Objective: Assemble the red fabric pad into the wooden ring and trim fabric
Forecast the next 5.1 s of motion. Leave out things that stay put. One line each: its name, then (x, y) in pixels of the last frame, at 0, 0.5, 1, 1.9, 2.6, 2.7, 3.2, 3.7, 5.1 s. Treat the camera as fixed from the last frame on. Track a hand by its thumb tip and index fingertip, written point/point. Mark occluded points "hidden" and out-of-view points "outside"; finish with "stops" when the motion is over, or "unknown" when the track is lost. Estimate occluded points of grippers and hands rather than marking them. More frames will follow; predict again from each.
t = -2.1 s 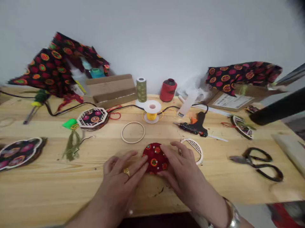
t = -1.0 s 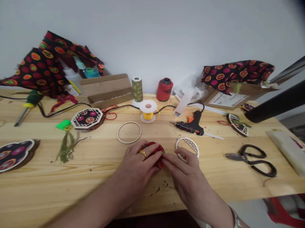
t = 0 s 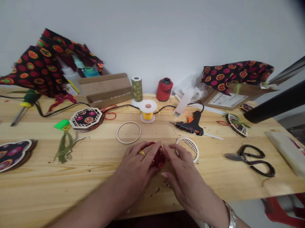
left hand: (154, 162)/(161, 143) (149, 158)/(153, 137) (144, 162)/(144, 136) (145, 163)/(142, 138) (144, 162)/(145, 139) (144, 163)/(145, 139) (131, 177)/(142, 158) (142, 186)/(151, 166) (141, 158)/(144, 137)
right hand: (166, 170)/(161, 145) (175, 160)/(170, 140) (157, 159)/(148, 148) (158, 158)/(153, 141) (157, 165)/(150, 143) (158, 164)/(149, 143) (172, 179)/(164, 161) (162, 190)/(156, 167) (154, 162)/(150, 149)

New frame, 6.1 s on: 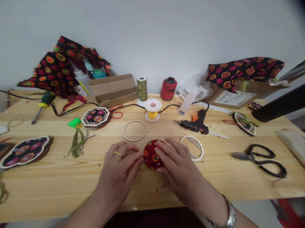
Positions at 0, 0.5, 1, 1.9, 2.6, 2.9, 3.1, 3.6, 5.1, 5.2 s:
round red patterned fabric pad: (155, 155) (155, 154) (157, 155) (158, 154) (157, 154) (158, 154) (157, 154) (157, 157) (161, 142) (161, 142)
left hand: (138, 156)/(144, 155) (143, 158)/(148, 155) (149, 155)/(148, 136) (147, 157)/(151, 136) (142, 168)/(153, 157) (148, 149)/(152, 135) (151, 139)/(154, 128) (157, 141)/(158, 131) (161, 130)/(159, 138) (161, 128)/(158, 140)
right hand: (161, 163)/(155, 149) (151, 175)/(149, 156) (171, 157)/(171, 136) (191, 160)/(189, 135) (167, 192)/(162, 165) (164, 173)/(172, 143) (152, 173)/(166, 137) (154, 169)/(166, 138) (163, 129)/(165, 136) (163, 129)/(166, 136)

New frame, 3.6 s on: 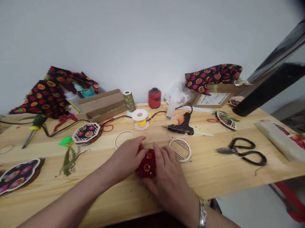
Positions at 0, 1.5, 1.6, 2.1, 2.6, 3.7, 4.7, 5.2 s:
round red patterned fabric pad: (147, 164) (147, 149) (147, 149) (151, 147) (152, 146) (152, 156) (147, 148) (145, 154)
left hand: (146, 148)/(147, 139) (146, 137)/(146, 145) (145, 136)/(145, 147) (132, 127)/(143, 135) (138, 134)/(130, 151) (149, 149)/(149, 156) (142, 137)/(147, 138) (148, 146)/(149, 149)
right hand: (145, 176)/(154, 144) (149, 137)/(152, 142) (149, 137)/(152, 142) (151, 132)/(155, 139) (152, 131)/(155, 137) (147, 140)/(153, 147) (152, 134)/(155, 142) (154, 132)/(150, 135)

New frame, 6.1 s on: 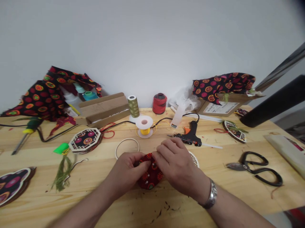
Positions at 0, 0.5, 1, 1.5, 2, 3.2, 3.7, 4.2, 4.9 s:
round red patterned fabric pad: (150, 171) (149, 168) (148, 161) (153, 173) (149, 161) (150, 168) (149, 164) (149, 162) (144, 165)
black-handled scissors: (253, 168) (253, 168) (253, 168) (253, 168) (253, 168) (253, 168) (253, 168) (254, 167) (212, 177)
left hand: (153, 164)/(153, 167) (153, 157)/(153, 160) (149, 152)/(150, 150) (153, 157)/(155, 158) (147, 148)/(148, 152) (143, 145)/(152, 152) (153, 156)/(153, 153) (148, 156)/(150, 151) (143, 162)/(150, 154)
right hand: (157, 158)/(157, 161) (169, 136)/(168, 143) (159, 144)/(154, 151) (155, 154)/(156, 162) (160, 140)/(158, 154) (156, 152)/(159, 160) (160, 141)/(161, 156) (267, 166)/(246, 153) (216, 182)/(204, 167)

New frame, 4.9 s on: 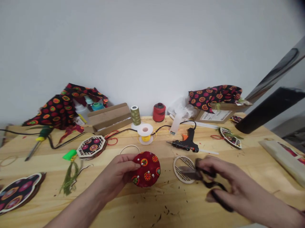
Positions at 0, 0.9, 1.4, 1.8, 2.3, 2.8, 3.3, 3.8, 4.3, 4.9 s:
round red patterned fabric pad: (146, 169) (140, 163) stops
black-handled scissors: (206, 179) (165, 162) (166, 160) stops
left hand: (145, 166)/(151, 159) (138, 160)/(142, 152) (137, 158)/(141, 151) (138, 158)/(141, 150) (138, 159)/(142, 151) stops
right hand: (211, 185)/(199, 170) (167, 166)/(168, 163) (166, 163)/(170, 163) (167, 165)/(171, 164) (166, 163)/(171, 163) (166, 160)/(170, 161) (168, 161)/(171, 160) (166, 159)/(171, 158) (167, 156)/(170, 157) (167, 160)/(170, 159)

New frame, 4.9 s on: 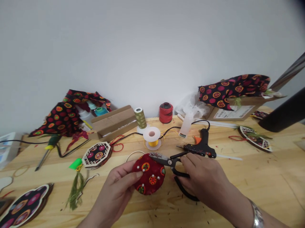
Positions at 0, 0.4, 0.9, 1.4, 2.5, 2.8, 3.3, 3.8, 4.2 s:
round red patterned fabric pad: (149, 174) (149, 174) (149, 174) (150, 175) (149, 175) (149, 175) (149, 175) (151, 176) (145, 168)
black-handled scissors: (179, 168) (179, 170) (179, 171) (180, 170) (180, 168) (179, 168) (179, 170) (179, 173) (198, 180)
left hand: (146, 172)/(151, 161) (146, 172)/(150, 160) (146, 172)/(150, 160) (147, 173)/(152, 161) (147, 173)/(152, 161) (146, 174)/(151, 161) (146, 173)/(151, 161) (146, 174)/(152, 163) (143, 169)/(146, 156)
right hand: (179, 169)/(182, 168) (179, 171)/(184, 172) (177, 168)/(184, 172) (175, 174)/(183, 171) (178, 171)/(183, 169) (177, 170)/(183, 169) (175, 172)/(184, 173) (170, 179)/(183, 176) (202, 180)/(209, 183)

